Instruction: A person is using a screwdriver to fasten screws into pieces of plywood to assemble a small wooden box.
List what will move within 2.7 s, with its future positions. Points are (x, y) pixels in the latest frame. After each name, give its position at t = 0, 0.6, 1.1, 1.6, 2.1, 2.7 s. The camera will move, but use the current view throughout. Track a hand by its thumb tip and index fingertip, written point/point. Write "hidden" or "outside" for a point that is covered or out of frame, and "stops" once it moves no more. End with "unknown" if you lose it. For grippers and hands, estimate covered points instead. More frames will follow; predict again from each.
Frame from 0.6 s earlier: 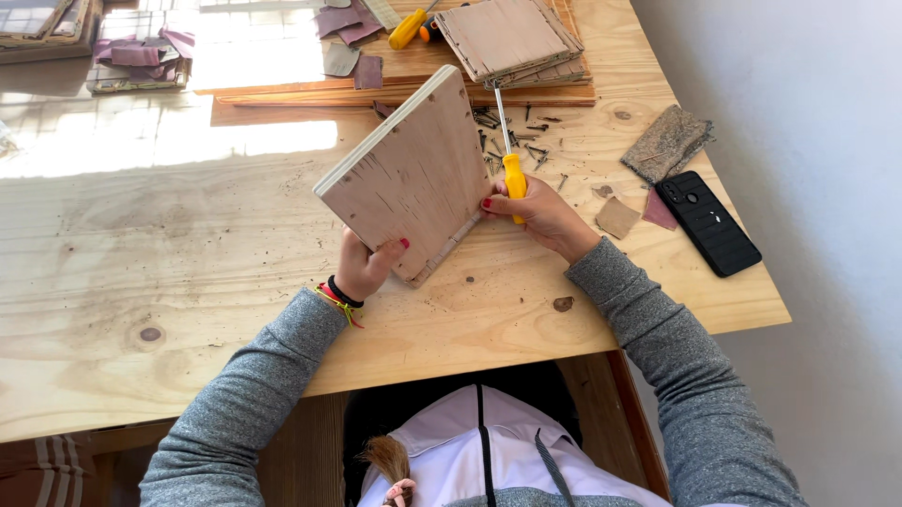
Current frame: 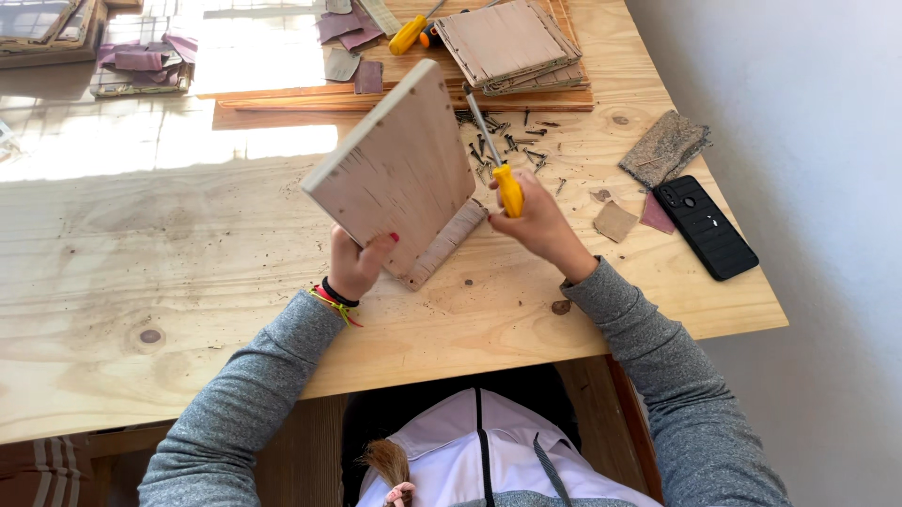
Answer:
square plywood panel with screw holes: (395, 172) (393, 206) (395, 206) (385, 209) (445, 51) (473, 32)
yellow-handled screwdriver: (500, 166) (482, 163) (467, 177) (478, 175) (620, 128) (526, 255)
left hand: (391, 233)/(393, 230) (381, 216)/(384, 226) (358, 268)/(367, 243) (363, 237)/(352, 226) (435, 76)/(408, 70) (456, 47)/(411, 51)
right hand: (493, 213)/(498, 198) (466, 192)/(487, 201) (458, 206)/(481, 207) (449, 220)/(473, 214) (604, 145)/(591, 172) (540, 268)/(532, 250)

